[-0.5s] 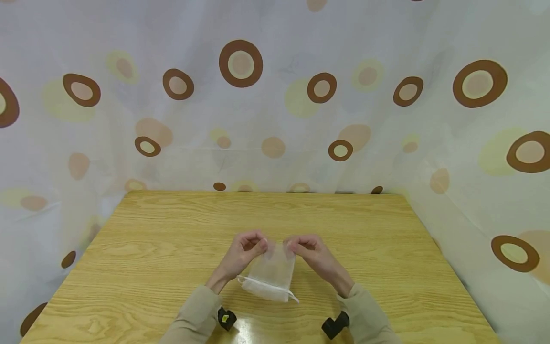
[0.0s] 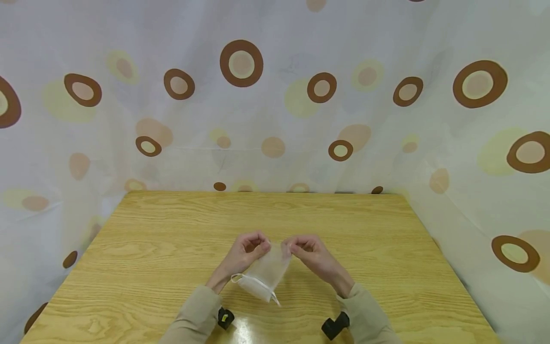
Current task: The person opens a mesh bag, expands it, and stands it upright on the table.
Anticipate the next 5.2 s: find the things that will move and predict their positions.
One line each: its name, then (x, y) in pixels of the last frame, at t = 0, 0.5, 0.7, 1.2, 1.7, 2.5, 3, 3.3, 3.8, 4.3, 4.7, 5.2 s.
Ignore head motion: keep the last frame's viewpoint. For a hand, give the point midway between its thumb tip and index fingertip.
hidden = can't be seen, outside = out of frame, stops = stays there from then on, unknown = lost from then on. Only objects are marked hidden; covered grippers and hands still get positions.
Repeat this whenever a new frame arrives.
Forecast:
translucent white mesh drawstring bag: (266, 271) (270, 273) (270, 269) (270, 274) (270, 275) (277, 276) (280, 270) (280, 268) (278, 263) (277, 251) (280, 243) (280, 237)
left hand: (277, 244) (277, 243) (282, 246) (278, 245) (279, 248) (279, 247) (276, 242) (278, 243) (277, 240) (277, 236) stops
right hand: (294, 248) (297, 247) (297, 245) (294, 250) (296, 254) (300, 251) (300, 244) (299, 245) (298, 245) (299, 239) stops

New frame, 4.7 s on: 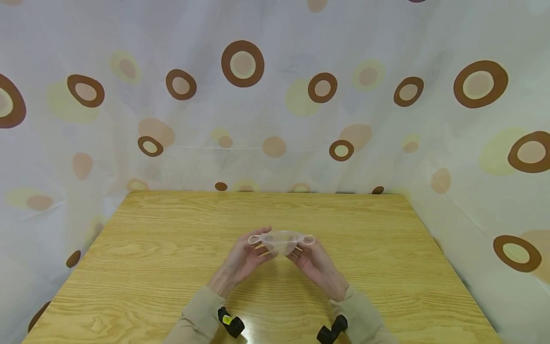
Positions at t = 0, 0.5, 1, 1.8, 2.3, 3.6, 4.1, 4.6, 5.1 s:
left hand: (275, 232) (277, 233) (276, 230) (272, 235) (272, 236) (272, 238) (271, 238) (270, 239) (263, 239)

